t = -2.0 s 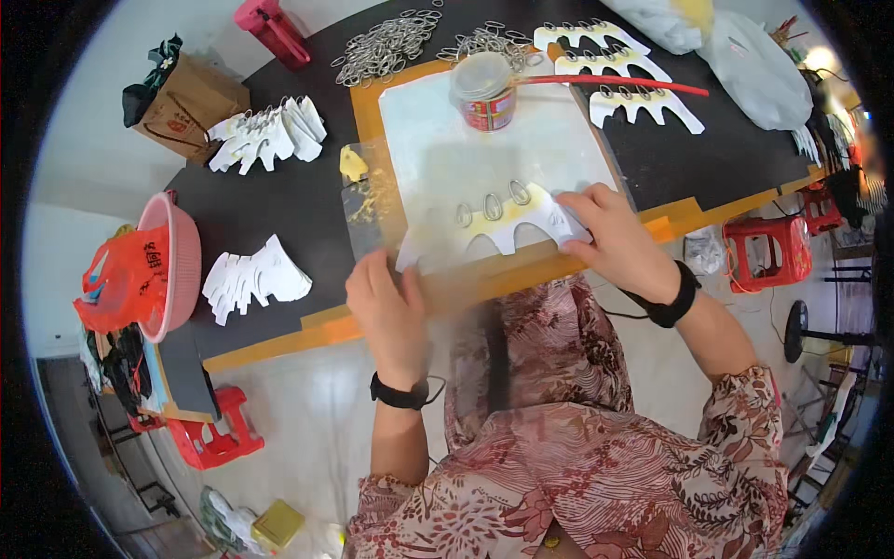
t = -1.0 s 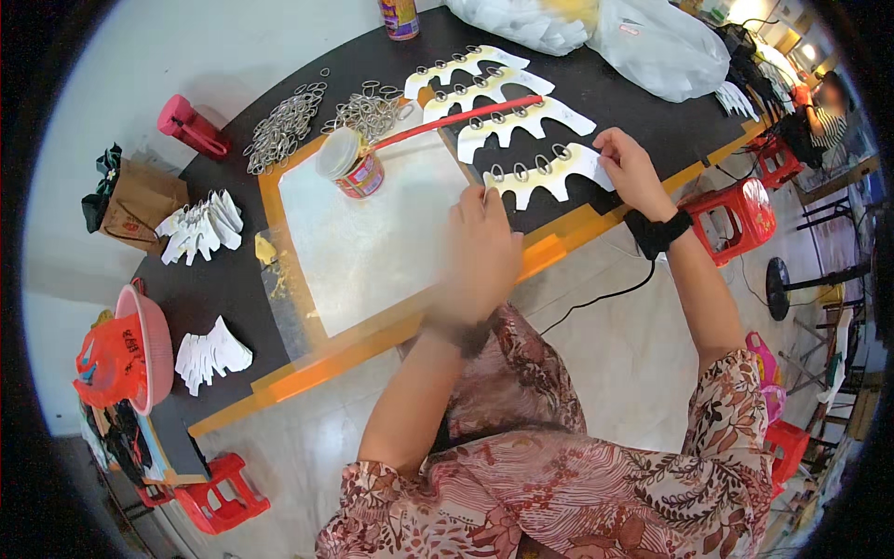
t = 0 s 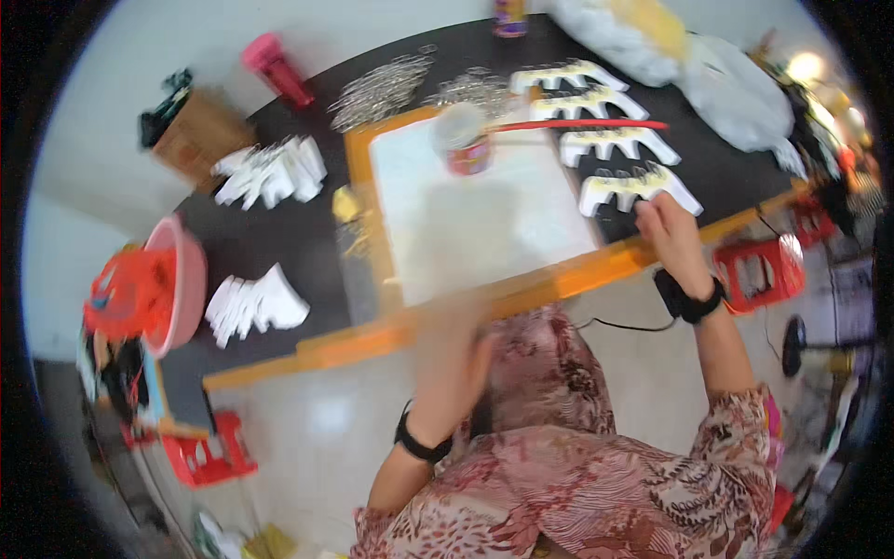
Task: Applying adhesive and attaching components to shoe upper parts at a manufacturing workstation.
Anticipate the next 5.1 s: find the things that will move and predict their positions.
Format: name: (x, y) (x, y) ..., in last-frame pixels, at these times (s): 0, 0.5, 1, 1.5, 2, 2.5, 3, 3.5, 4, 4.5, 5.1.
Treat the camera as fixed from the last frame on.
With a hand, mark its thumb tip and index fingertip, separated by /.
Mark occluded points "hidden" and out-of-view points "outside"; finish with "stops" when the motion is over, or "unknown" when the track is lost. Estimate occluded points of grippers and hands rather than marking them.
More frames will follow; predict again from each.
white shoe upper piece with metal rings: (636, 186) (636, 186) (636, 186) (641, 191) (675, 188) (710, 174) stops
white shoe upper piece with metal rings: (617, 140) (613, 146) (657, 146) (690, 134) stops
plain white shoe upper piece: hidden hidden hidden hidden hidden hidden hidden hidden (252, 305) (445, 267) (514, 239)
plain white shoe upper piece: hidden hidden hidden hidden hidden hidden hidden (313, 286) (280, 305) (431, 226) (531, 277)
left hand: (490, 338)/(481, 316) (455, 320)/(447, 303) (446, 328)/(439, 308) (450, 329)/(441, 309) (454, 333)/(446, 314) (384, 344)/(363, 320) (315, 300)/(276, 302) (283, 308)/(281, 314) (280, 325)/(274, 321) (346, 343)/(348, 316) (459, 290)/(442, 252)
right hand: (643, 206)/(649, 218) (657, 164)/(665, 141) (693, 150)/(696, 150) (681, 189)/(688, 168) (704, 190)/(705, 181) (759, 176)/(755, 179) (438, 331)/(449, 330) (298, 290)/(310, 274) (264, 306)/(267, 302) (513, 234)/(500, 210) (584, 241)/(584, 231)

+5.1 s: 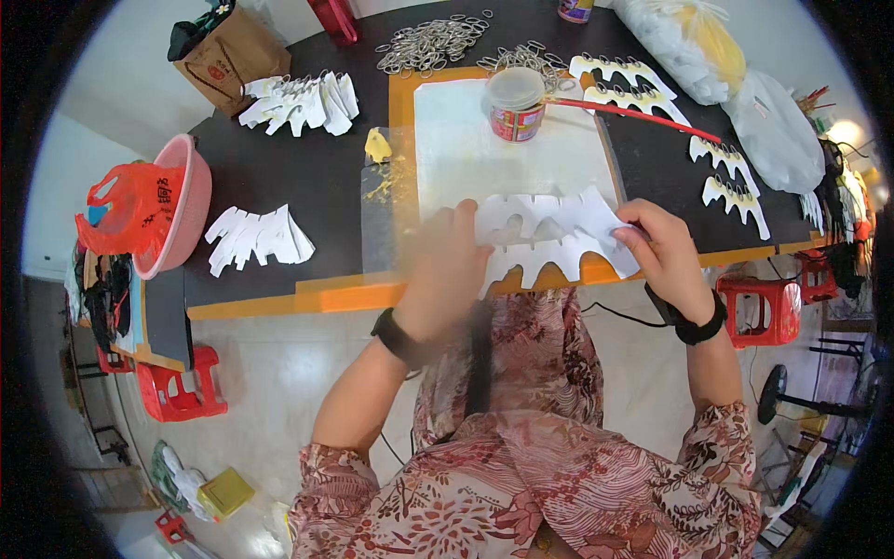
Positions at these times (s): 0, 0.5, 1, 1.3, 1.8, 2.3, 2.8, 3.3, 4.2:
plain white shoe upper piece: (552, 212) (544, 184) stops
red glue brush: (636, 115) (636, 115) (635, 107) (632, 93) (624, 74) (660, 95) (641, 121) (647, 119) (590, 135)
left hand: (482, 255)/(473, 212) (457, 213)/(462, 206) (487, 120)/(504, 63) (498, 120)/(528, 76) (500, 124)/(532, 76) (498, 120)/(527, 73) (521, 135)/(519, 73) (476, 221)/(472, 190) (465, 259)/(450, 214)
right hand: (620, 229)/(622, 219) (599, 187)/(606, 180) (624, 108)/(609, 104) (600, 84)/(588, 89) (606, 62)/(595, 81) (649, 80)/(637, 90) (668, 121)/(661, 126) (675, 112)/(664, 119) (640, 125)/(616, 128)

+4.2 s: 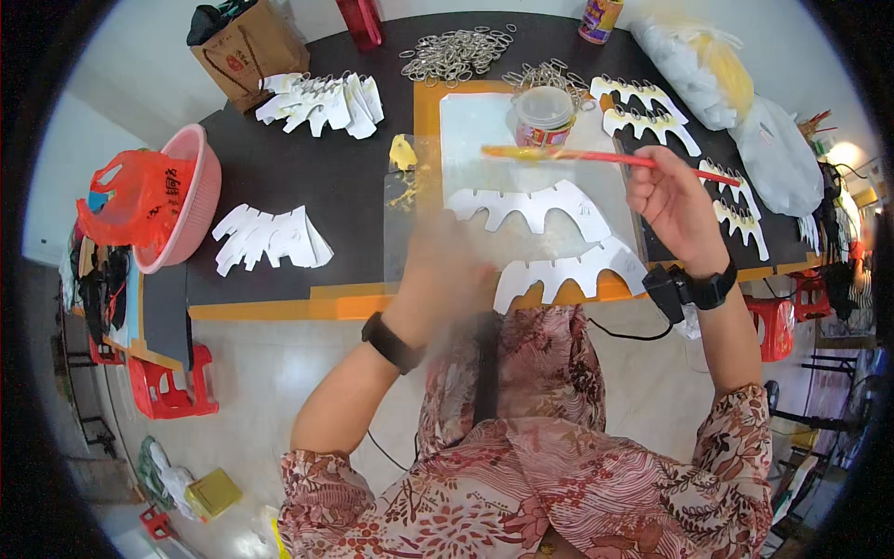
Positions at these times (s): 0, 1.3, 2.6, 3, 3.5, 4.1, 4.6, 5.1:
red glue brush: (615, 159) (635, 201) (675, 204) (642, 223) (645, 221) (654, 226) (654, 221) (675, 222)
left hand: (484, 272)/(472, 226) (515, 271)/(499, 229) (513, 274)/(498, 230) (514, 276)/(499, 227) (515, 274)/(498, 229) (532, 281)/(515, 235) (555, 290)/(549, 232) (555, 297)/(547, 238)
right hand: (661, 153)/(639, 154) (656, 191)/(652, 195) (708, 210)/(698, 207) (654, 222)/(651, 223) (656, 226)/(655, 223) (661, 229)/(659, 226) (663, 224)/(661, 221) (680, 225)/(678, 223)

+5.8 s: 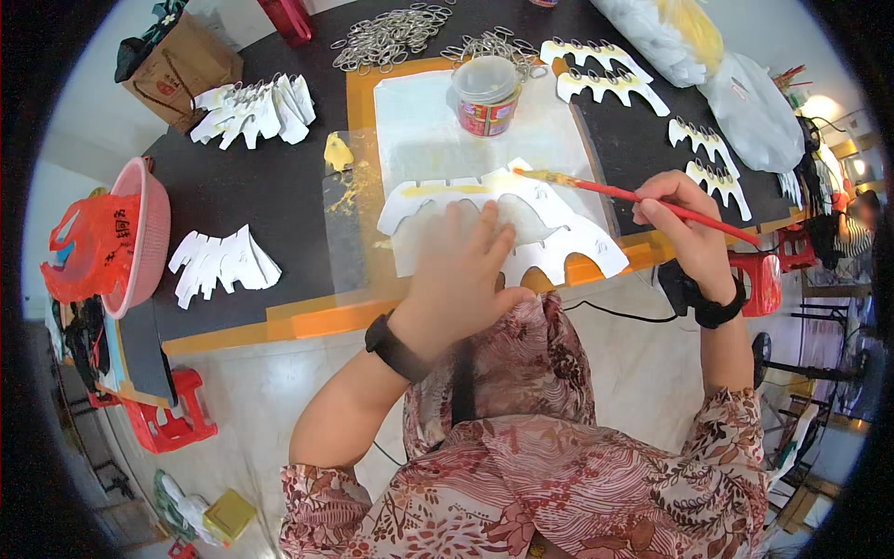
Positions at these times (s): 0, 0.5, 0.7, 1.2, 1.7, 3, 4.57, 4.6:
red glue brush: (638, 198) (648, 196) (640, 190) (628, 192) (627, 192) (605, 180) (587, 190) (586, 189)
right hand: (646, 204)/(645, 200) (653, 200)/(651, 198) (651, 194)/(651, 195) (630, 195)/(629, 195) (631, 195)/(631, 195) (616, 182)/(612, 181) (595, 189)/(594, 189) (593, 189)/(592, 190)

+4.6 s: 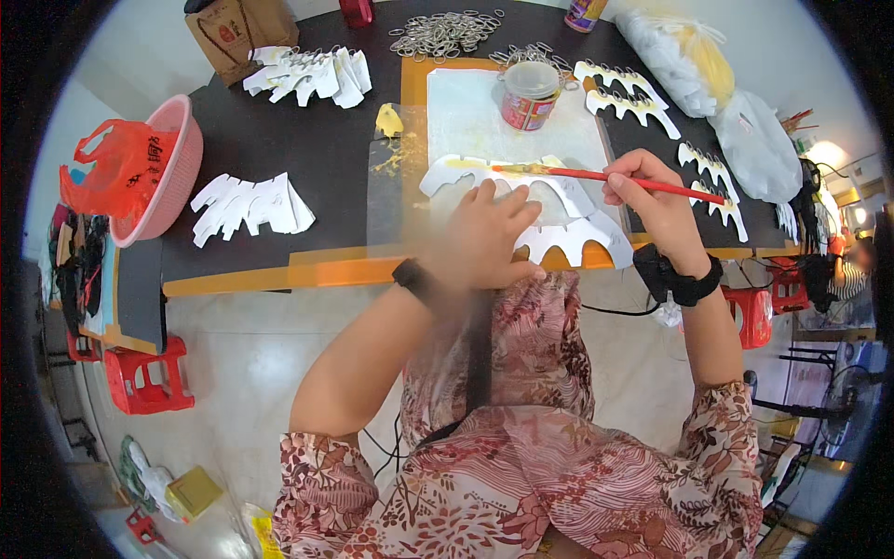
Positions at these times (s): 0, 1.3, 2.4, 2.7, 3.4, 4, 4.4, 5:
red glue brush: (610, 177) (601, 175) (593, 173) (597, 165) (611, 171) (587, 172) (572, 163) (570, 162)
left hand: (532, 271)/(536, 206) (536, 277)/(542, 215) (505, 271)/(490, 203) stops
right hand: (616, 177)/(615, 179) (601, 175)/(598, 177) (589, 175)/(589, 179) (592, 162)/(593, 167) (608, 170)/(610, 174) (583, 175)/(581, 175) (570, 165)/(567, 168) (569, 164)/(567, 165)

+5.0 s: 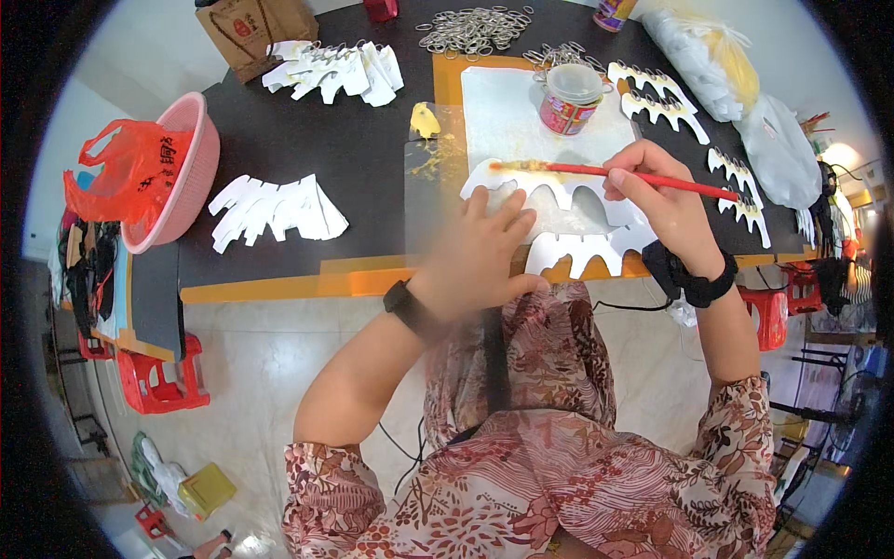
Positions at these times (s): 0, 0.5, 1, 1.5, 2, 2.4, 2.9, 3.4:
red glue brush: (616, 173) (613, 184) (608, 177) (619, 172) (631, 182) (620, 174) (632, 185) (631, 189)
right hand: (615, 176)/(612, 176) (611, 186)/(609, 188) (610, 180)/(606, 181) (615, 172)/(613, 175) (627, 181)/(626, 184) (613, 175)/(612, 178) (629, 187)/(627, 188) (628, 195)/(623, 193)

